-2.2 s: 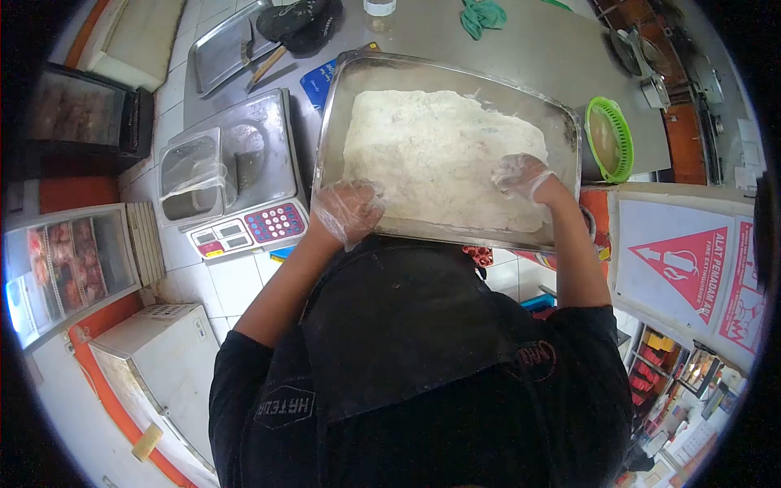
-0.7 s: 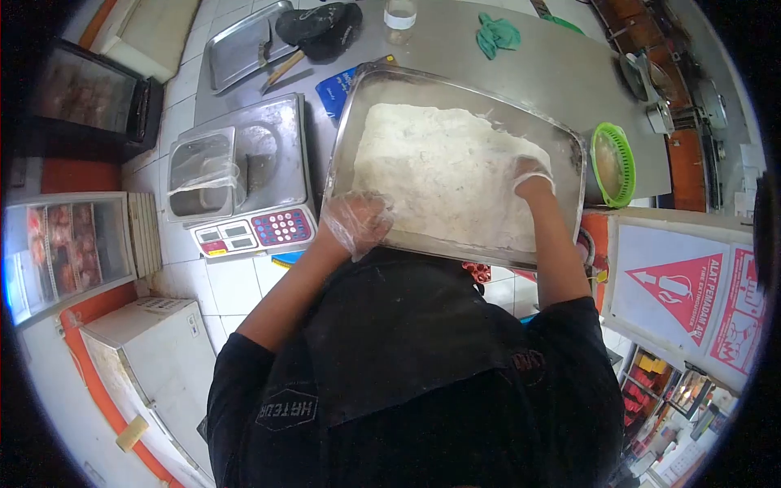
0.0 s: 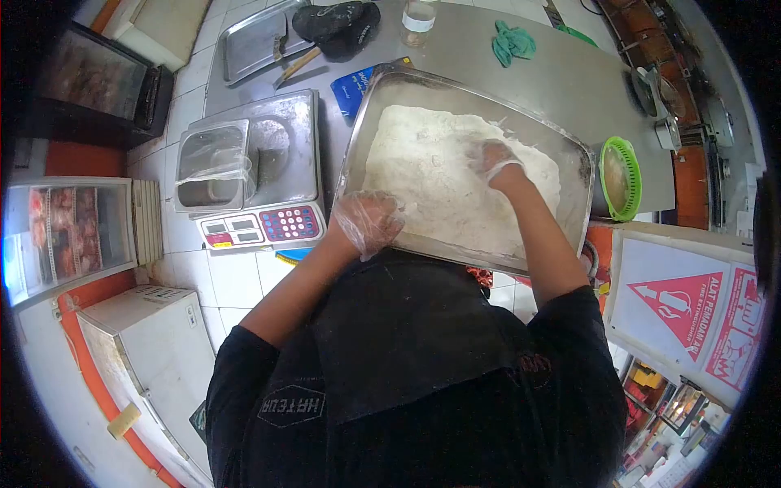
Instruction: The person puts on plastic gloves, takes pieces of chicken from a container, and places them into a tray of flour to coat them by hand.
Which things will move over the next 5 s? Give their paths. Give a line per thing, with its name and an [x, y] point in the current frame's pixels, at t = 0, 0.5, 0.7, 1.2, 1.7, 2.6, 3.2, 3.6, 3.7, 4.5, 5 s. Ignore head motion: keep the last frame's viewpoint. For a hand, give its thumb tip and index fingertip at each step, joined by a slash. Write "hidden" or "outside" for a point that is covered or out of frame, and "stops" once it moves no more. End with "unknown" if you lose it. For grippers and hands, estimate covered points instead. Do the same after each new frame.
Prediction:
flour-coated chicken piece: hidden hidden hidden hidden [619, 172] [458, 178] [441, 200] [471, 182] [478, 178] [473, 164] hidden
right hand: [477, 161]/[479, 156] [441, 148]/[443, 146] [435, 136]/[434, 134] [480, 159]/[485, 155] [615, 167]/[621, 168] [455, 168]/[451, 172] [428, 225]/[438, 196] [461, 167]/[455, 167] [483, 161]/[472, 160] [466, 172]/[470, 163] [548, 179]/[554, 178]

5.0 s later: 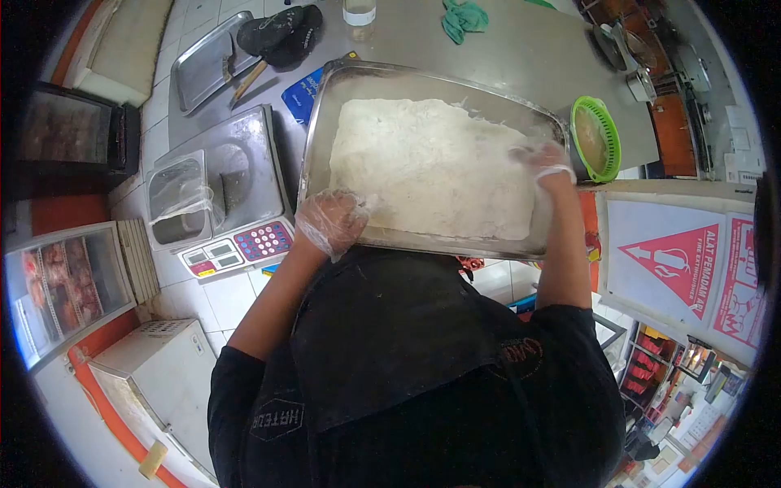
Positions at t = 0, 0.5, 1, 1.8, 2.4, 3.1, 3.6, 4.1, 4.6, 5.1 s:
right hand: [517, 152]/[523, 150] [519, 149]/[527, 144] [413, 223]/[424, 198] [405, 216]/[412, 203] [427, 171]/[427, 165] [536, 148]/[542, 142] [462, 177]/[476, 167] [433, 182]/[441, 167] [453, 171]/[457, 165] [488, 181]/[489, 173]

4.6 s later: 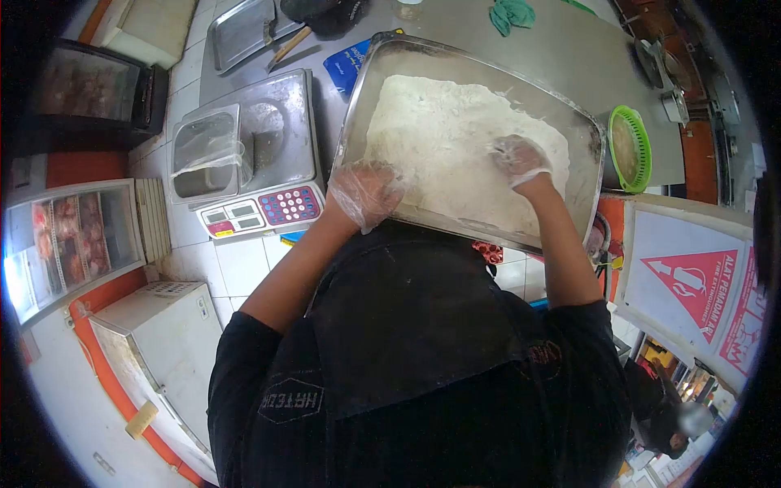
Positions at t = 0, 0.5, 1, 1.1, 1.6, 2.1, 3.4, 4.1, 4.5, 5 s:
flour-coated chicken piece: hidden hidden [551, 142] [464, 151] [448, 174] [511, 156] [503, 144] hidden hidden hidden
right hand: [492, 158]/[496, 153] [523, 174]/[524, 167] [533, 140]/[543, 126] [456, 169]/[456, 146] [445, 186]/[436, 167] [520, 138]/[508, 137] [495, 149]/[502, 145] [481, 159]/[476, 141] [531, 151]/[536, 139] [625, 137]/[634, 137]

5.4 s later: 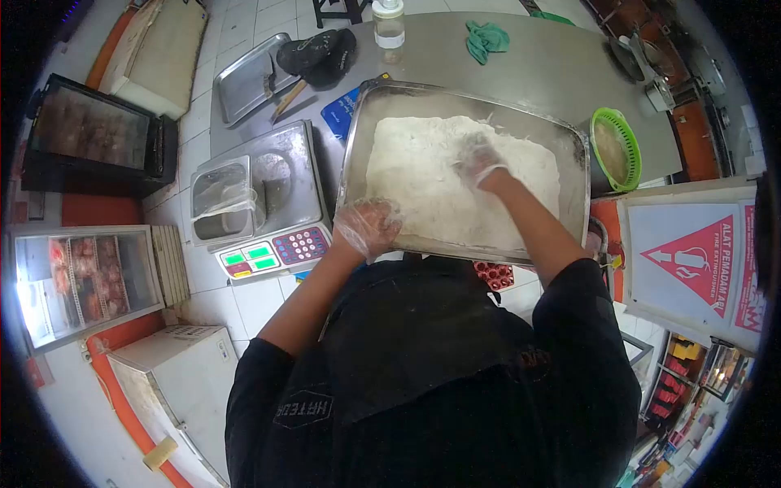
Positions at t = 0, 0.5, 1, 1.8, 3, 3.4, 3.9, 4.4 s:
right hand: [456, 162]/[461, 141] [420, 151]/[429, 134] [457, 137]/[465, 139] [442, 229]/[451, 220] [482, 187]/[481, 169] [457, 192]/[456, 174] [470, 146]/[473, 140] [466, 148]/[470, 144]

